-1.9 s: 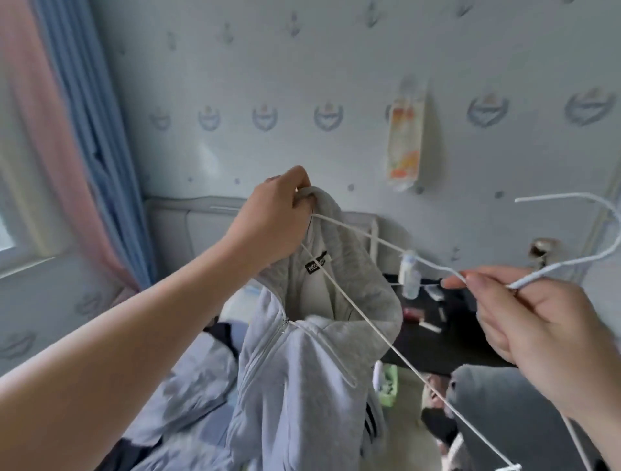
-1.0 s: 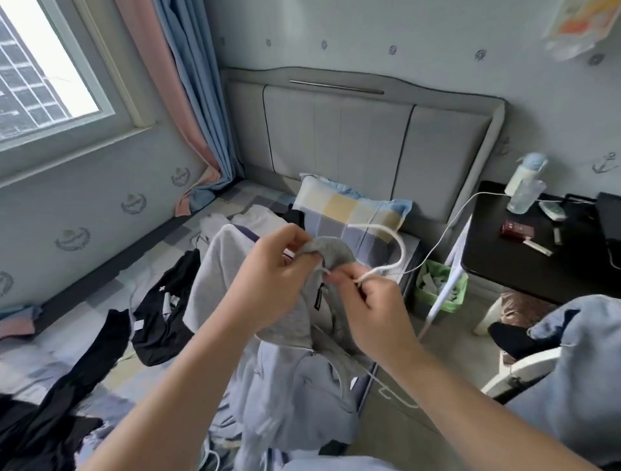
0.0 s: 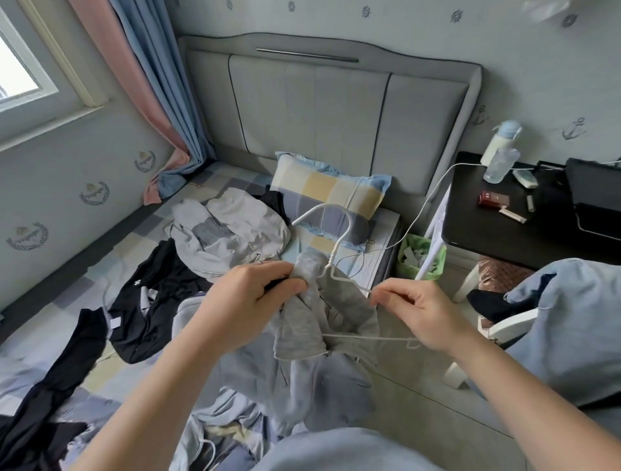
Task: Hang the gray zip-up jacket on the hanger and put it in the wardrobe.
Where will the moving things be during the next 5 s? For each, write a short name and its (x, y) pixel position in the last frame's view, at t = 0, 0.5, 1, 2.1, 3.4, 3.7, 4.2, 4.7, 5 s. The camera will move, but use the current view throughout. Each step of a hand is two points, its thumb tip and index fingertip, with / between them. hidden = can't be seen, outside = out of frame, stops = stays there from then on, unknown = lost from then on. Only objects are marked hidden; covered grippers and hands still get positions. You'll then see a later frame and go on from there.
gray zip-up jacket: (296, 359) (300, 364) (281, 374) (309, 363) (347, 337) (357, 345) (379, 358) (317, 342) (308, 344)
white wire hanger: (335, 274) (320, 256) (313, 249) (303, 260) (383, 227) (383, 231) (370, 265) (386, 268) (388, 272)
left hand: (302, 281)/(287, 298) (291, 269)/(273, 299) (281, 265)/(268, 292) (294, 286)/(275, 316) (285, 268)/(304, 265) (320, 308)/(309, 293) (297, 267)/(294, 269) (306, 278)/(306, 296) (247, 278)/(251, 297)
right hand: (376, 294)/(366, 306) (381, 288)/(379, 272) (323, 331)/(329, 325) (341, 302)/(321, 305) (363, 240)/(376, 251) (360, 242)/(366, 246) (353, 273)/(354, 287) (356, 274)/(365, 293) (358, 279)/(363, 296)

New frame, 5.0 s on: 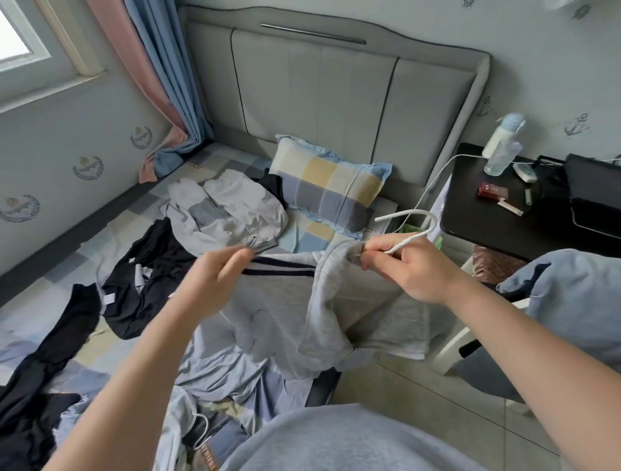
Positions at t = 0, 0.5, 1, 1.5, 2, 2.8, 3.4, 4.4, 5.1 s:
gray zip-up jacket: (310, 316) (311, 341) (338, 345) (318, 312) (331, 308) (498, 390) outside outside hidden
white wire hanger: (393, 248) (396, 262) (349, 243) (297, 215) (289, 204) (558, 304) outside hidden hidden
left hand: (252, 249)/(255, 269) (252, 239)/(223, 259) (304, 266)/(287, 274) (259, 238)/(252, 249) (250, 237)/(249, 250) (464, 300)/(455, 307) outside outside unknown
right hand: (362, 254)/(368, 271) (366, 270)/(373, 290) (336, 256)/(335, 255) (413, 268)/(415, 269) (422, 251)/(438, 225) (587, 397)/(584, 416) outside unknown

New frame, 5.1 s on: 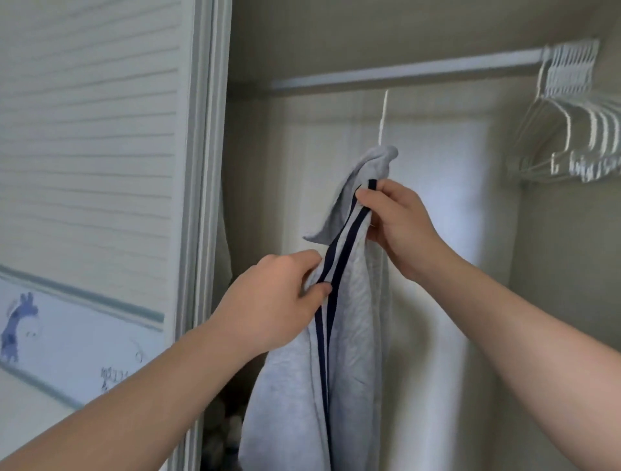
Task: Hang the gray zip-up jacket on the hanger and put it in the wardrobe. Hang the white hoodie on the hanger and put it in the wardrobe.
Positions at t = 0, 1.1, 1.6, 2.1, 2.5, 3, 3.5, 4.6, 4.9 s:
gray zip-up jacket: (325, 350) (387, 217) (369, 229) (292, 224) (251, 219) (267, 259) (279, 271) hidden hidden
white wire hanger: (381, 131) (404, 91) (387, 92) (293, 100) (245, 105) (239, 107) (239, 107) hidden hidden
left hand: (330, 281)/(309, 292) (390, 181)/(373, 177) (351, 219)/(350, 197) (265, 219)/(275, 203) (232, 224)/(236, 195) (247, 236)/(253, 224) (146, 446)/(107, 424) unknown
right hand: (357, 194)/(354, 199) (388, 123)/(392, 131) (366, 138)/(373, 134) (293, 147)/(290, 145) (248, 147)/(245, 146) (249, 190)/(246, 176) (205, 371)/(187, 319) unknown

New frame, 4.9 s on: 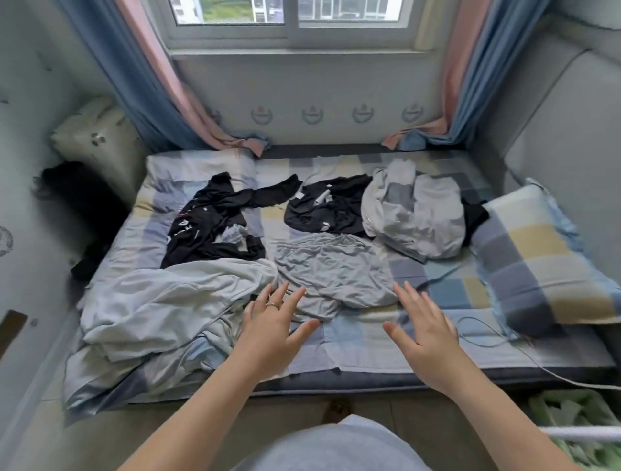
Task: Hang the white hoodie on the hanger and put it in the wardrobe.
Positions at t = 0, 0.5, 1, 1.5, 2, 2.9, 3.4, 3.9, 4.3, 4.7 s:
white hoodie with blue letters: (170, 306) (170, 306) (170, 306) (170, 306) (168, 307) (190, 282) (265, 261) (340, 179) (349, 170) (340, 226)
left hand: (315, 318)/(303, 284) (275, 271)/(264, 259) (162, 297)/(157, 295) (107, 309)/(90, 307) (110, 319)/(107, 317) (182, 291)/(182, 290) (280, 215)/(270, 225) (348, 58)/(345, 84) (343, 23)/(350, 34) (350, 101)/(356, 108)
right hand: (386, 321)/(392, 282) (321, 265)/(324, 240) (204, 277)/(210, 260) (134, 290)/(131, 276) (128, 293)/(119, 296) (236, 257)/(232, 253) (341, 191)/(341, 183) (404, 41)/(405, 24) (390, 44)/(395, 38) (376, 194)/(374, 194)

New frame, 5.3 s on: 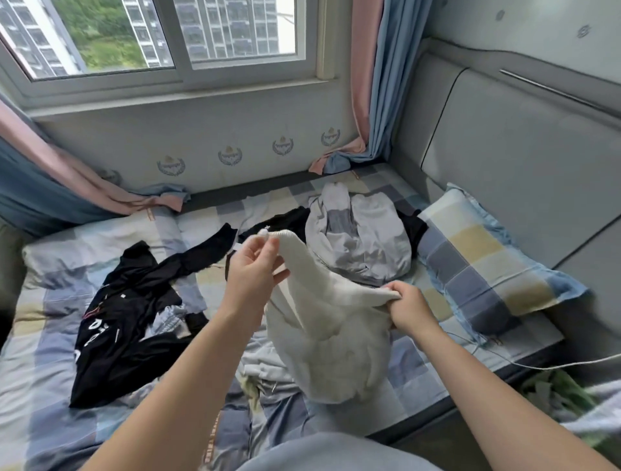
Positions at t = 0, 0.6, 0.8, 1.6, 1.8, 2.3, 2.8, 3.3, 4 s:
white hoodie with blue letters: (325, 325) (339, 329) (349, 328) (296, 331) (294, 327) (300, 351) (338, 330) (327, 353) (300, 366)
left hand: (276, 239)/(286, 242) (358, 363)/(346, 349) (331, 367)/(320, 369) (300, 250)/(310, 262) (298, 248)/(316, 248) (276, 287)/(268, 280) (347, 351)/(329, 332) (294, 290)/(300, 306) (277, 289)/(269, 281)
right hand: (392, 302)/(379, 303) (378, 271)/(371, 275) (400, 236)/(392, 236) (318, 319)/(320, 280) (320, 316)/(319, 301) (354, 314)/(367, 323) (359, 252)/(343, 257) (382, 268)/(389, 248) (323, 323)/(319, 326)

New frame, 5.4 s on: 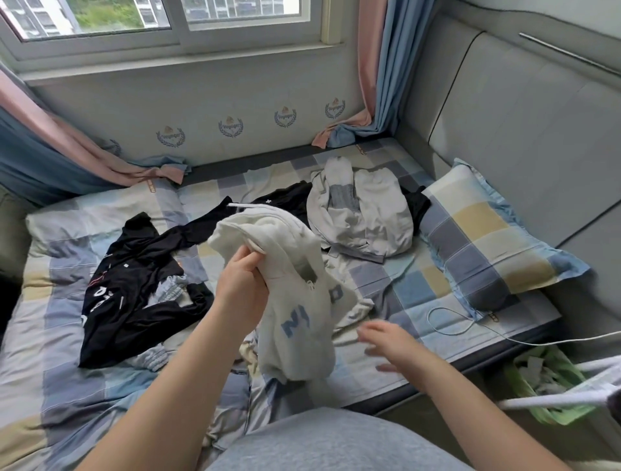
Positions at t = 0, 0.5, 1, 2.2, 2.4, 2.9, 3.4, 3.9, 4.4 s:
white hoodie with blue letters: (291, 296) (287, 346) (315, 350) (302, 369) (304, 405) outside hidden hidden hidden
left hand: (262, 252)/(274, 233) (295, 285)/(303, 281) (325, 318)/(310, 332) (230, 352)/(236, 343) (235, 367)/(240, 359) outside outside unknown
right hand: (355, 330)/(353, 331) (324, 296)/(320, 288) (350, 299)/(341, 291) (373, 358)/(367, 348) (377, 416)/(373, 397) outside unknown

